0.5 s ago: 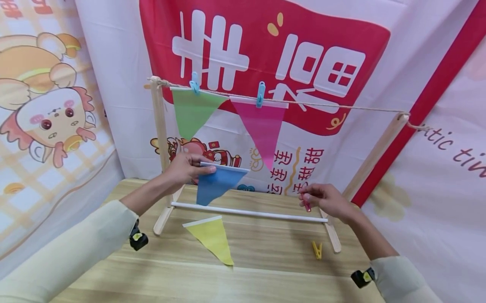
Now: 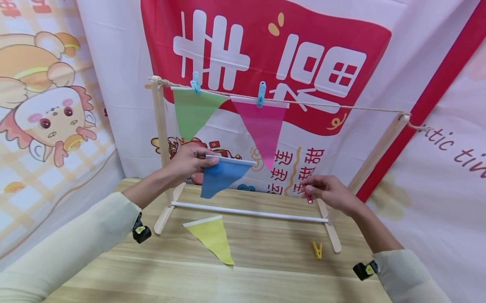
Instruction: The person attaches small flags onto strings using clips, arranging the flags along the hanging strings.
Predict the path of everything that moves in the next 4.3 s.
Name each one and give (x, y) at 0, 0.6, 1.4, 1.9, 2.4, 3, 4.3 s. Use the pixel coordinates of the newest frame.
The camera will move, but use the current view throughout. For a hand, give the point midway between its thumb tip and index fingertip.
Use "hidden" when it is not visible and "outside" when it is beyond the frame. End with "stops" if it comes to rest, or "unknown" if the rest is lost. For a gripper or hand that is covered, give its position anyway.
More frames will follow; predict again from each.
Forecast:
blue triangular flag: (222, 174) (230, 166) (242, 157) (249, 156) (257, 151) (266, 145) (295, 139)
red clothespin: (308, 194) (308, 188) (309, 184) (310, 178) (309, 171) (310, 166) (316, 160)
left hand: (215, 158) (222, 149) (229, 139) (238, 137) (242, 133) (252, 128) (279, 121)
right hand: (299, 188) (298, 181) (299, 178) (298, 171) (298, 163) (299, 158) (304, 150)

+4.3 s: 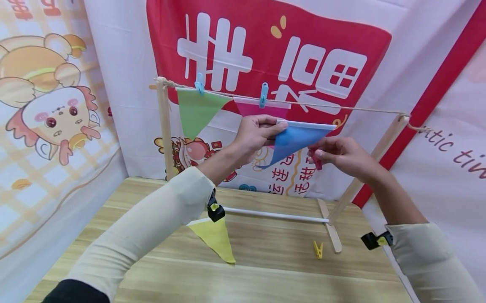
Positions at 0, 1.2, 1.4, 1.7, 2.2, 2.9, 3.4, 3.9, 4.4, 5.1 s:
blue triangular flag: (296, 139) (303, 133) (299, 135) (303, 134) (308, 127) stops
red clothespin: (317, 160) (323, 166) (320, 145) (324, 117) (324, 97) (316, 98) stops
left hand: (281, 122) (290, 114) (290, 114) (290, 112) (291, 109) (291, 108) (292, 105) (293, 105) (291, 109) (280, 116)
right hand: (305, 150) (310, 158) (310, 136) (318, 104) (320, 81) (312, 81) (311, 86) (310, 89) (309, 91) (314, 87)

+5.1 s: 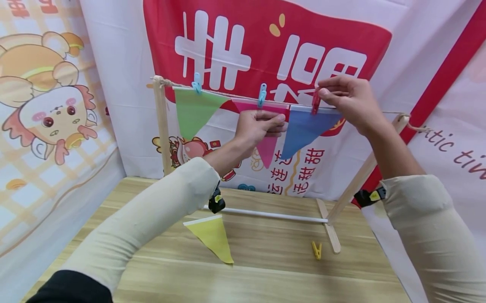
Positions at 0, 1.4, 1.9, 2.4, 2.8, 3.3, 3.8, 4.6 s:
left hand: (279, 116) (262, 128) (255, 133) (252, 135) (249, 136) (248, 139) (244, 145) (237, 154)
right hand: (313, 86) (326, 97) (318, 109) (315, 123) (312, 134) (306, 144) (301, 153) (300, 163)

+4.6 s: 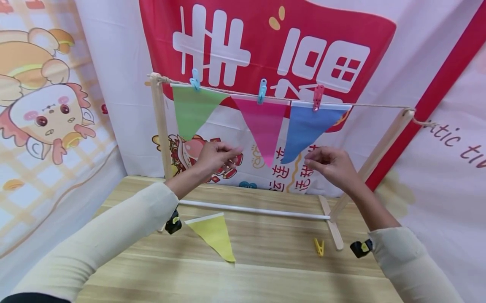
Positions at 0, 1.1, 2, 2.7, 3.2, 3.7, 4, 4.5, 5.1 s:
left hand: (237, 152) (222, 164) (218, 169) (216, 172) (216, 175) (215, 177) (215, 178) (214, 180) (216, 183)
right hand: (301, 161) (299, 171) (301, 177) (302, 179) (303, 185) (306, 190) (307, 193) (307, 194) (308, 200)

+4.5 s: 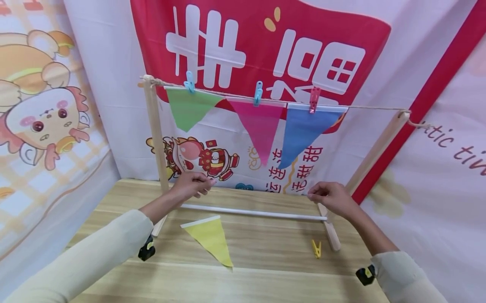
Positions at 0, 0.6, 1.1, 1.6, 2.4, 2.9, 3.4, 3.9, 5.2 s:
left hand: (210, 183) (211, 186) (212, 188) (209, 191) (204, 199) (204, 204) (203, 209) (198, 214) (196, 223)
right hand: (304, 196) (305, 202) (305, 206) (306, 212) (307, 221) (311, 227) (314, 233) (313, 237) (309, 242)

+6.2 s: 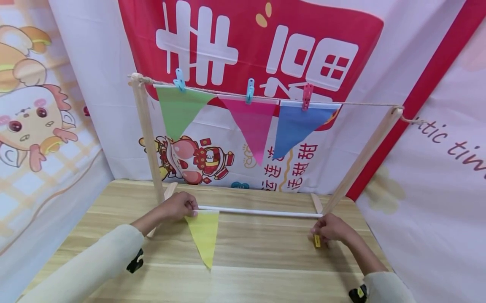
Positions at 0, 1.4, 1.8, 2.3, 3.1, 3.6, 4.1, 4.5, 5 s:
yellow triangular flag: (204, 233) (212, 220) (216, 221) (220, 218) (225, 210) (229, 206) (235, 206) (238, 202) (243, 198)
yellow clothespin: (317, 240) (314, 225) (315, 222) (313, 216) (314, 209) (314, 201) (315, 194) (317, 189) (318, 185)
left hand: (193, 213) (205, 200) (209, 198) (212, 195) (216, 190) (219, 186) (225, 184) (228, 182) (232, 177)
right hand: (310, 231) (307, 218) (307, 215) (305, 210) (306, 203) (305, 195) (306, 187) (308, 183) (308, 178)

